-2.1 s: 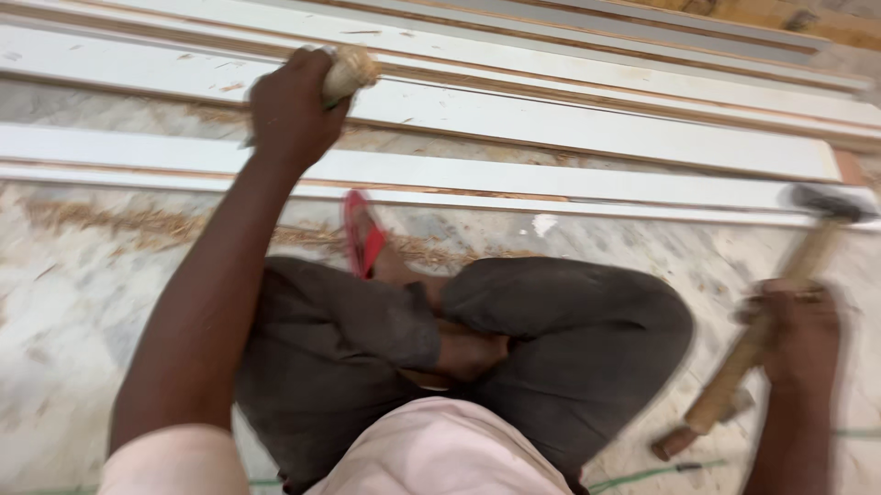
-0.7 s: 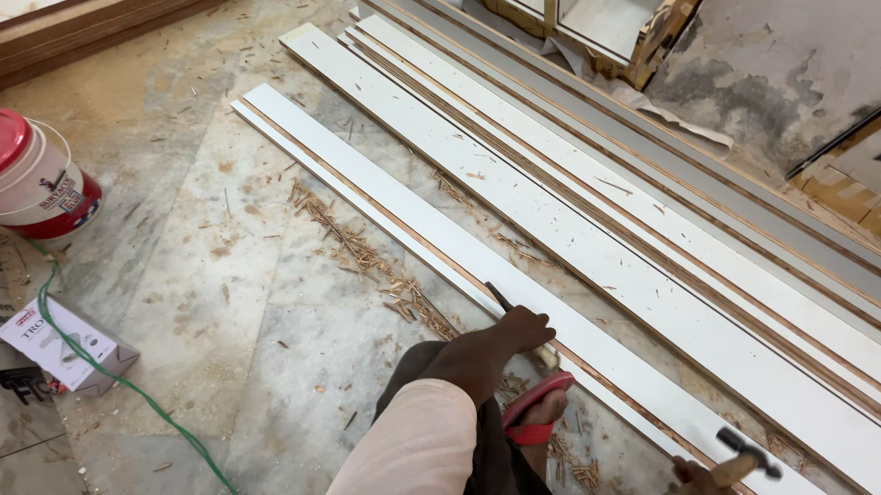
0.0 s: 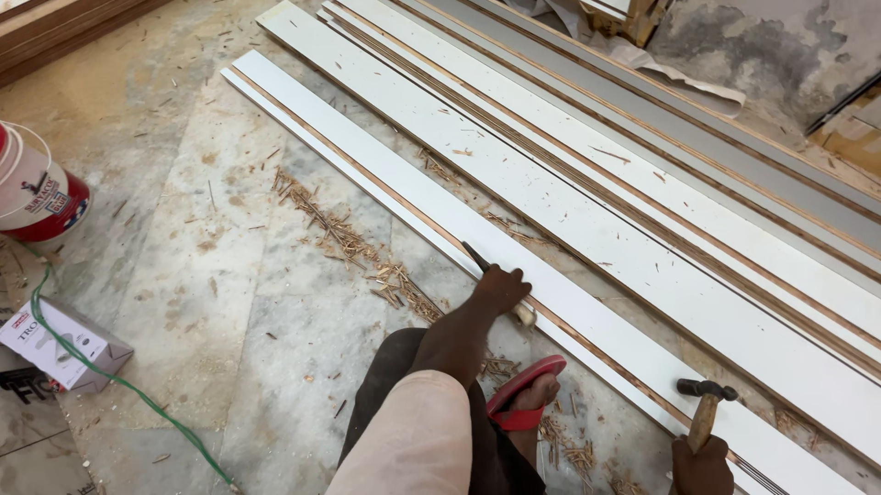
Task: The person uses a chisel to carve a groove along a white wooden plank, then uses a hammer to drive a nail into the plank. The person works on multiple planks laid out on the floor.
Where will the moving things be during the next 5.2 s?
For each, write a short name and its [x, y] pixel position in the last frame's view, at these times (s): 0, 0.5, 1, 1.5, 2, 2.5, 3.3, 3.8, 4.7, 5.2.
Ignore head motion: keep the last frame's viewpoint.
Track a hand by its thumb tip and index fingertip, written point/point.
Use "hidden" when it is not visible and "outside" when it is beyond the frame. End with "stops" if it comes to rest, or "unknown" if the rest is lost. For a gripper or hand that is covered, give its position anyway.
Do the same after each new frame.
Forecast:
narrow chisel with pale wooden handle: [500, 286] [450, 250] [500, 297] [500, 293] [454, 262] [581, 300] [646, 360] [664, 367] stops
ball-peen hammer with wooden handle: [699, 435] [708, 463] [708, 472] [717, 473] [740, 466] outside outside stops
narrow white plank with partly carved groove: [502, 268] [496, 268] [590, 324] [585, 319] stops
left hand: [515, 297]/[522, 290] [471, 262]/[469, 259] [511, 306]/[523, 303] [511, 303]/[517, 299] [475, 268]/[475, 265] [603, 313]/[611, 296] [657, 382]/[665, 365] [678, 392]/[673, 370] [672, 392]/[664, 372] [671, 393]/[666, 372]
right hand: [675, 432]/[705, 441] [701, 431]/[714, 431] [706, 444]/[727, 443] [716, 441]/[737, 443] [737, 428]/[749, 422] outside outside stops

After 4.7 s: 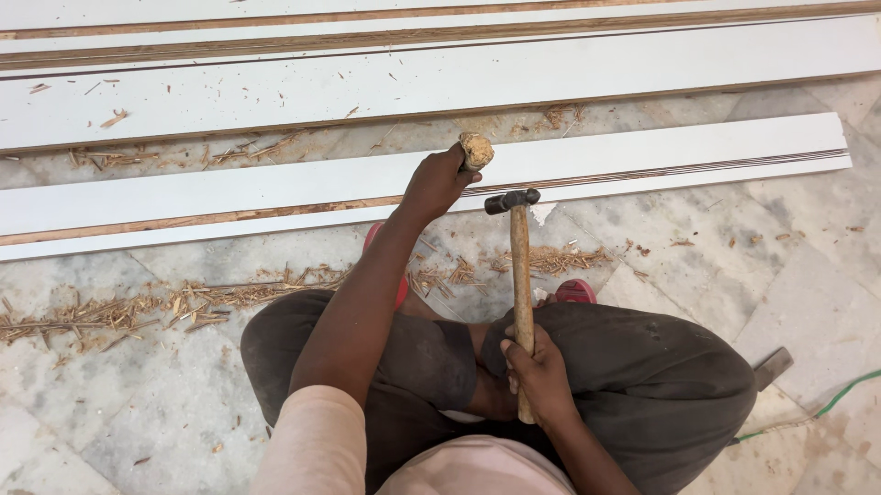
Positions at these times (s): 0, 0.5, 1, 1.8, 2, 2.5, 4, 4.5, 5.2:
narrow chisel with pale wooden handle: [460, 162] [461, 161] [460, 162] [467, 159] [468, 160] [466, 158] [443, 172] [447, 159] [450, 165]
ball-peen hammer with wooden handle: [523, 300] [523, 299] [521, 299] [555, 257] [559, 229] [827, 282] [597, 244] [576, 246] [554, 242]
left hand: [480, 174]/[465, 163] [480, 175]/[466, 161] [480, 175]/[465, 162] [480, 170]/[467, 158] [480, 172]/[468, 159] [477, 172]/[467, 156] [450, 183]/[448, 173] [460, 171]/[451, 152] [462, 175]/[457, 156]
right hand: [505, 344]/[506, 335] [505, 345]/[506, 336] [504, 344]/[505, 335] [534, 314]/[538, 295] [536, 297]/[548, 284] [690, 289]/[704, 280] [564, 296]/[564, 286] [551, 294]/[552, 288] [533, 302]/[537, 289]

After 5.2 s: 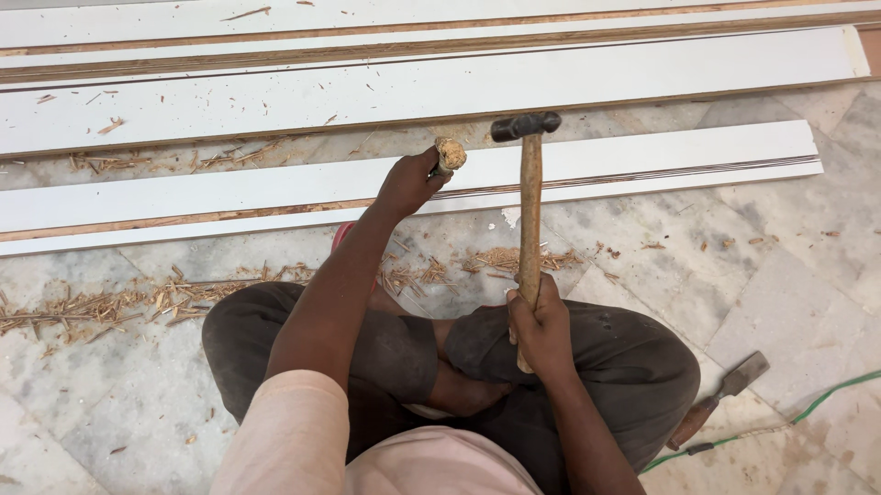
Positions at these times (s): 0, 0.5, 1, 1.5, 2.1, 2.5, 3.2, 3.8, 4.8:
ball-peen hammer with wooden handle: [530, 237] [526, 224] [492, 219] [546, 235] [566, 226] [555, 227] [563, 228] [514, 247] [565, 237]
left hand: [448, 176]/[444, 158] [448, 178]/[441, 163] [449, 180]/[443, 165] [462, 181]/[459, 165] [446, 177]/[442, 161] [460, 177]/[456, 160] [445, 179]/[444, 163] [460, 183]/[463, 164] [445, 168]/[436, 149]
right hand: [510, 293]/[514, 282] [513, 294]/[523, 280] [499, 285]/[512, 268] [519, 283]/[522, 274] [533, 281]/[535, 272] [529, 282]/[531, 272] [530, 277]/[533, 270] [507, 286]/[511, 279] [531, 279]/[533, 271]

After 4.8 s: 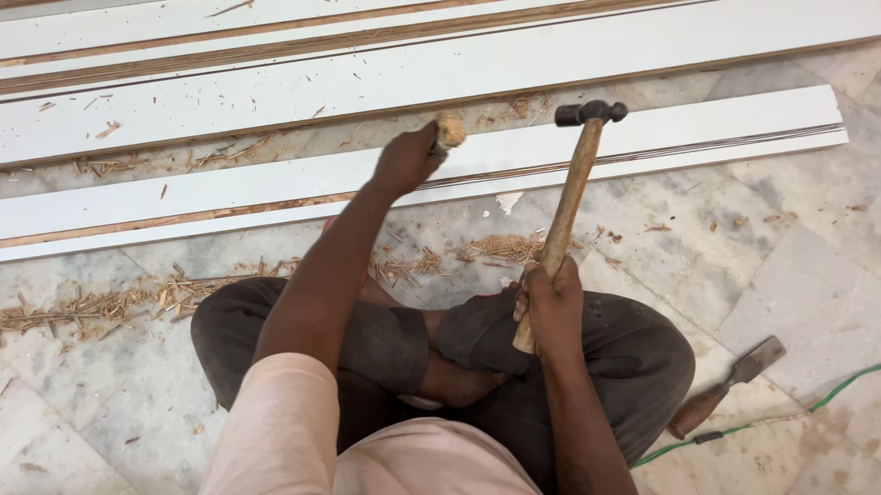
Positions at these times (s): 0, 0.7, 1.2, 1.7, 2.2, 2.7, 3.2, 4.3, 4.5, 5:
narrow chisel with pale wooden handle: [432, 147] [446, 153] [437, 144] [442, 151] [442, 155] [439, 158] [437, 150] [460, 160] [459, 164] [455, 164]
ball-peen hammer with wooden handle: [563, 223] [534, 222] [519, 228] [514, 224] [506, 217] [509, 229] [571, 204] [555, 220] [522, 238] [521, 237]
left hand: [444, 156]/[434, 137] [459, 160]/[454, 139] [446, 151]/[444, 134] [454, 159]/[449, 138] [454, 161]/[450, 136] [452, 162]/[449, 136] [448, 157]/[442, 140] [468, 172]/[472, 155] [468, 172]/[468, 160] [458, 169]/[463, 157]
right hand: [529, 267]/[532, 259] [509, 268]/[512, 261] [499, 275]/[502, 269] [495, 276]/[500, 267] [505, 279]/[513, 270] [508, 272]/[518, 263] [538, 269]/[544, 257] [526, 270]/[528, 263] [508, 271]/[513, 268] [503, 272]/[507, 272]

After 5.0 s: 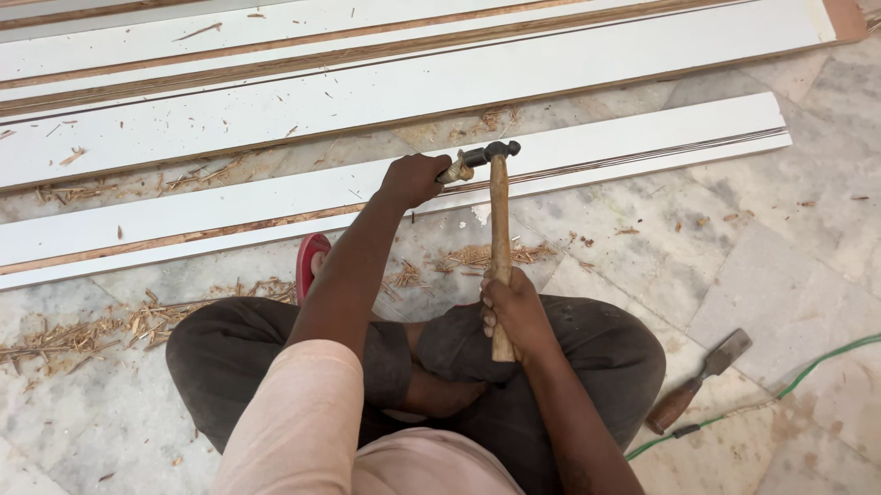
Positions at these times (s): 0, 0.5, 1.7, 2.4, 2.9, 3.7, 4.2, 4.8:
ball-peen hammer with wooden handle: [501, 247] [527, 239] [503, 241] [532, 230] [513, 243] [530, 240] stops
left hand: [437, 183]/[442, 171] [442, 178]/[438, 161] [441, 179]/[444, 170] [446, 188]/[447, 176] [430, 191]/[431, 179] [455, 176]/[448, 156] stops
right hand: [485, 282]/[489, 282] [504, 276]/[507, 273] [491, 278]/[495, 274] [510, 271]/[512, 267] [495, 283]/[497, 279] [509, 278]/[509, 273] stops

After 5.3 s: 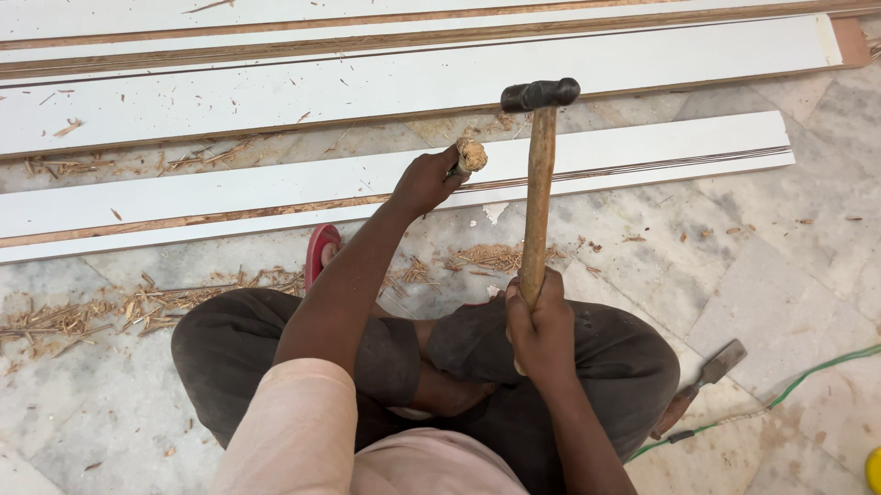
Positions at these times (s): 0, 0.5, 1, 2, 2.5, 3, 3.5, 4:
narrow chisel with pale wooden handle: [453, 169] [459, 171] [456, 160] [454, 163] [460, 170] [474, 171] [477, 178] [443, 165]
ball-peen hammer with wooden handle: [535, 223] [590, 194] [557, 230] [536, 234] [517, 246] [560, 245] [578, 245] [572, 247]
left hand: [466, 175]/[462, 154] [467, 179]/[468, 156] [467, 173]/[460, 157] [464, 174]/[458, 156] [471, 179]/[474, 158] [477, 182]/[482, 168] [479, 189]/[483, 175] [453, 179]/[449, 164]
right hand: [510, 293]/[519, 283] [534, 285]/[543, 273] [529, 284]/[528, 272] [512, 283]/[515, 278] [500, 292]/[501, 285] [526, 279]/[528, 280] [526, 282]/[528, 277] [536, 280]/[536, 270]

